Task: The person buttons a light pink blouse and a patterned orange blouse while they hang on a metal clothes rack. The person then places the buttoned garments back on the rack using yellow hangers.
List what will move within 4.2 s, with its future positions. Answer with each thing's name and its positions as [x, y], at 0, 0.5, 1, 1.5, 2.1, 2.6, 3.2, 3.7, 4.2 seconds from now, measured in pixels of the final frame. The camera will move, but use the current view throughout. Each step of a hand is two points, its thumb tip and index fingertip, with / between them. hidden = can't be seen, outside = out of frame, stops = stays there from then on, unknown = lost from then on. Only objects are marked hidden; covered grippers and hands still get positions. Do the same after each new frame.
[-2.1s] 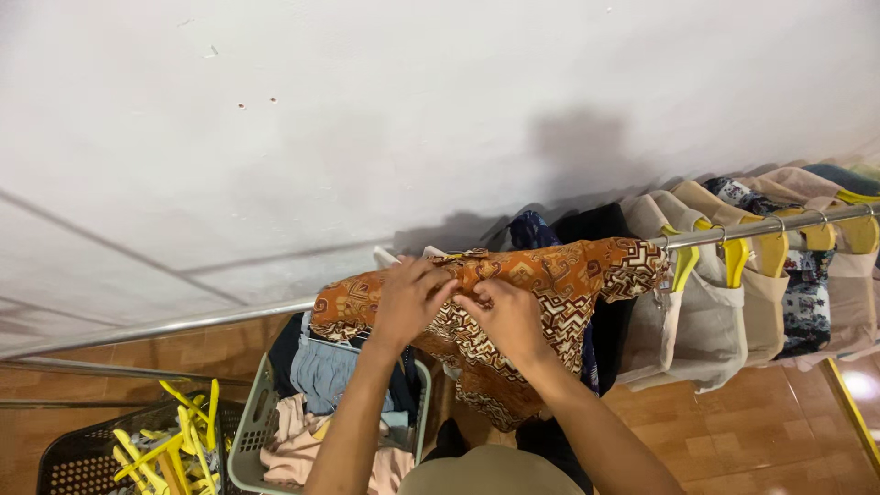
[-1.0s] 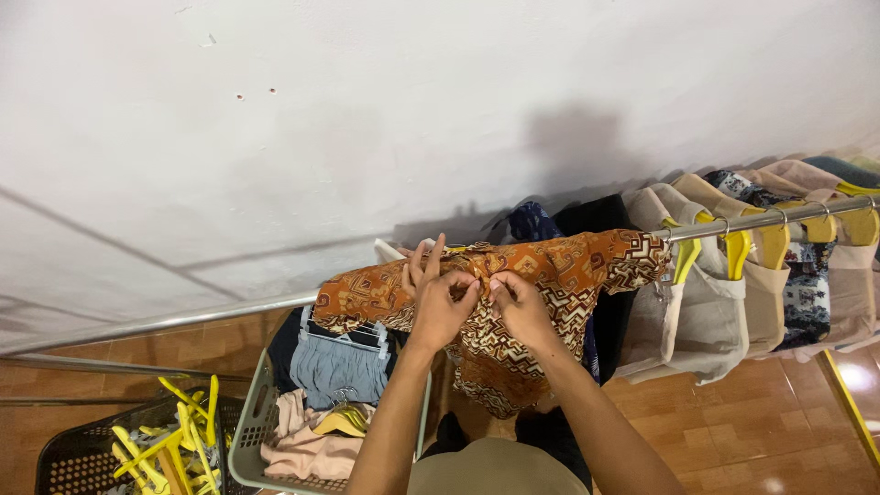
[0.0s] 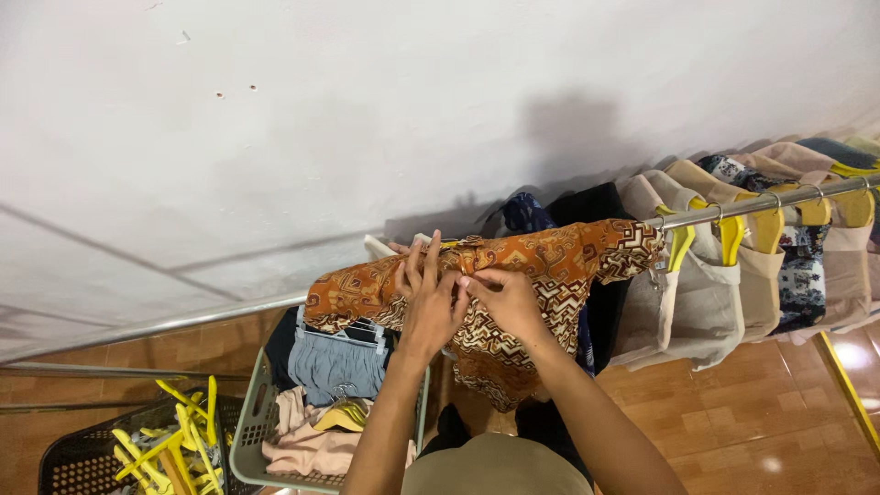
orange patterned blouse: [477, 316] [477, 315] [477, 315] [476, 314] [478, 302] [479, 291] stops
left hand: [464, 285]/[454, 286] [463, 278]/[453, 279] [455, 287]/[455, 287] [456, 286]/[454, 284] [471, 295]/[470, 289] [475, 342]/[474, 319] [470, 329]/[465, 317] [465, 334]/[460, 327] [465, 330]/[461, 323]
right hand: [467, 284]/[469, 283] [472, 282]/[470, 279] [474, 287]/[469, 274] [470, 286]/[468, 276] [475, 292]/[471, 279] [475, 310]/[482, 295] [489, 325]/[483, 315] stops

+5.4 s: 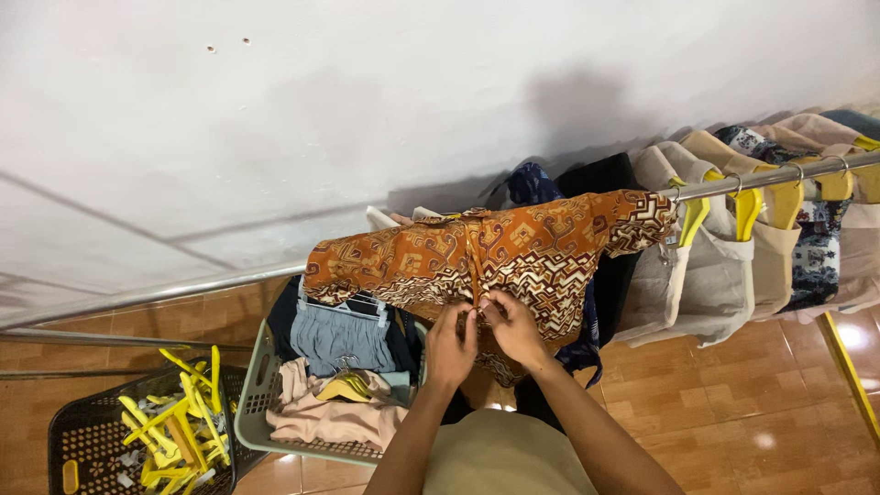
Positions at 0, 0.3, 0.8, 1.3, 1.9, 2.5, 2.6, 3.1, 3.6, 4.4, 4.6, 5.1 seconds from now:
orange patterned blouse: [477, 269] [479, 270] [475, 283] [467, 281] [476, 295] [483, 296] [484, 296] [474, 296] stops
left hand: [474, 316]/[467, 306] [483, 327]/[479, 319] [470, 344]/[468, 337] [475, 359]/[475, 354] [486, 357]/[485, 350] [490, 365]/[491, 353] [488, 367]/[491, 355] [485, 372]/[484, 357] [486, 371]/[482, 361] [506, 413]/[509, 401] [500, 417]/[502, 404] [491, 414]/[489, 404]
right hand: [484, 304]/[480, 308] [490, 304]/[484, 308] [485, 322]/[482, 326] [482, 365]/[480, 347] [497, 350]/[495, 342] [505, 355]/[504, 344] [504, 357]/[502, 349] [499, 360]/[499, 348] [500, 367]/[499, 355] [511, 356]/[509, 351] [502, 376]/[506, 360] [503, 395]/[509, 373]

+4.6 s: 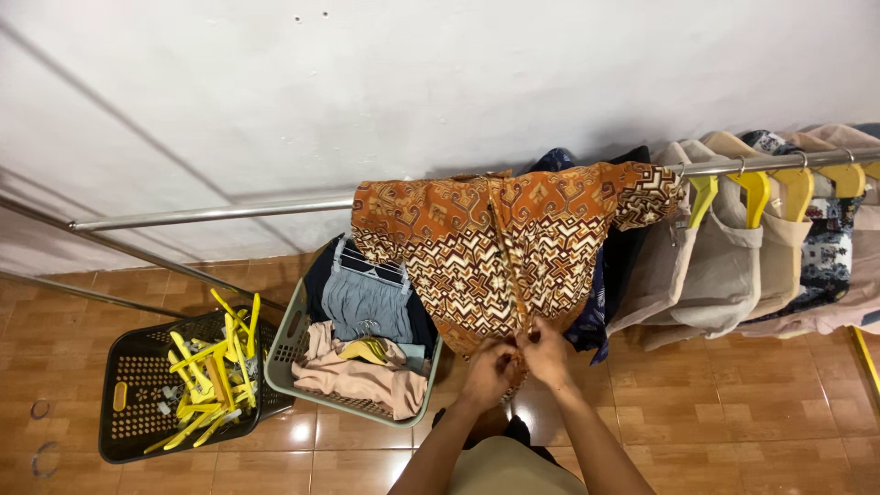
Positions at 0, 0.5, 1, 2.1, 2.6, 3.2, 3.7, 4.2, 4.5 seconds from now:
left hand: [513, 364]/[516, 353] [504, 362]/[503, 354] [507, 361]/[504, 351] [502, 350]/[503, 345] [498, 356]/[491, 322] [443, 324]/[445, 322] [461, 327]/[460, 325] [449, 315]/[448, 313] [490, 338]/[487, 325]
right hand: [518, 333]/[523, 321] [517, 351]/[525, 336] [515, 358]/[516, 341] [512, 352]/[509, 356] [504, 352]/[508, 347] [547, 328]/[536, 323] [497, 353]/[501, 356] [505, 349]/[503, 346] [519, 341]/[511, 344]

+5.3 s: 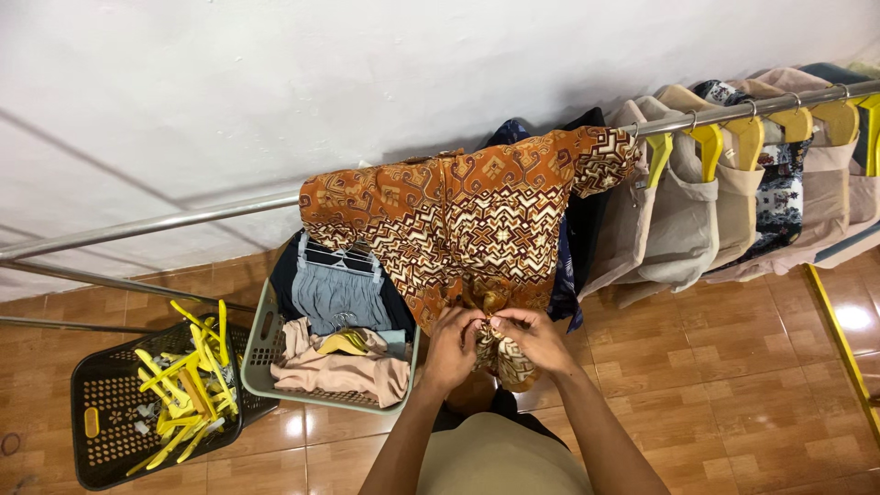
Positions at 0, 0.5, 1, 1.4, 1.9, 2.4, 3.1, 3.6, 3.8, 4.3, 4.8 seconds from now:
orange patterned blouse: [461, 230] [459, 229] [466, 228] [466, 216] [477, 216] [459, 205] [472, 212] stops
left hand: [475, 325]/[479, 316] [486, 326]/[481, 315] [478, 345]/[467, 349] [452, 285]/[453, 284] [471, 219]/[465, 213] [473, 219]/[482, 216] [469, 211]/[470, 198] [459, 182]/[469, 189] [468, 186]/[472, 188] [461, 187]/[464, 181] [458, 184]/[457, 181]
right hand: [493, 322]/[487, 320] [495, 316]/[490, 316] [508, 350]/[518, 356] [506, 333]/[521, 343] [489, 263]/[479, 253] [459, 199]/[465, 184] [471, 194]/[474, 196] [474, 192]/[479, 197] [483, 181]/[488, 182] [468, 193]/[471, 176] [469, 189]/[471, 181]

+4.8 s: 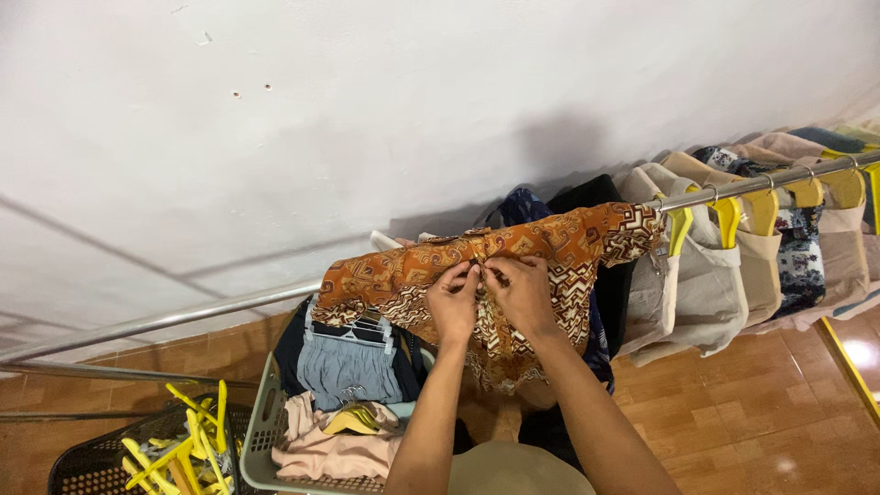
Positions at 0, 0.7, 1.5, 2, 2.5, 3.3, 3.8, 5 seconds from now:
left hand: [474, 269]/[472, 264] [473, 272]/[473, 267] [469, 270]/[467, 267] [478, 283]/[477, 274] [473, 298]/[470, 288] [479, 309]/[477, 303] [484, 311]/[481, 308] [476, 315]/[474, 312]
right hand: [485, 274]/[487, 265] [484, 271]/[481, 263] [480, 271]/[479, 266] [486, 274]/[482, 269] [492, 303]/[491, 293] [489, 312]/[487, 303] [491, 315]/[488, 306] [492, 318]/[488, 311]

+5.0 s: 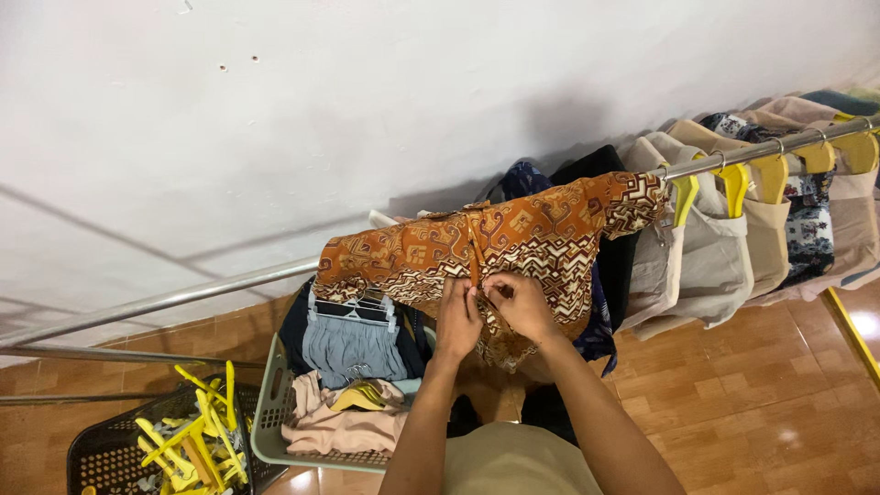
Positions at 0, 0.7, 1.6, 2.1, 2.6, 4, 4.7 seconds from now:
left hand: [472, 289]/[470, 287] [473, 298]/[471, 290] [483, 321]/[481, 314] [479, 326]/[478, 318] [479, 326]/[483, 319] [482, 329]/[480, 330] [499, 375]/[497, 373]
right hand: [487, 291]/[484, 285] [496, 302]/[496, 292] [490, 322]/[493, 315] [488, 328]/[486, 321] [485, 327]/[488, 320] [494, 350]/[492, 338] [518, 389]/[514, 382]

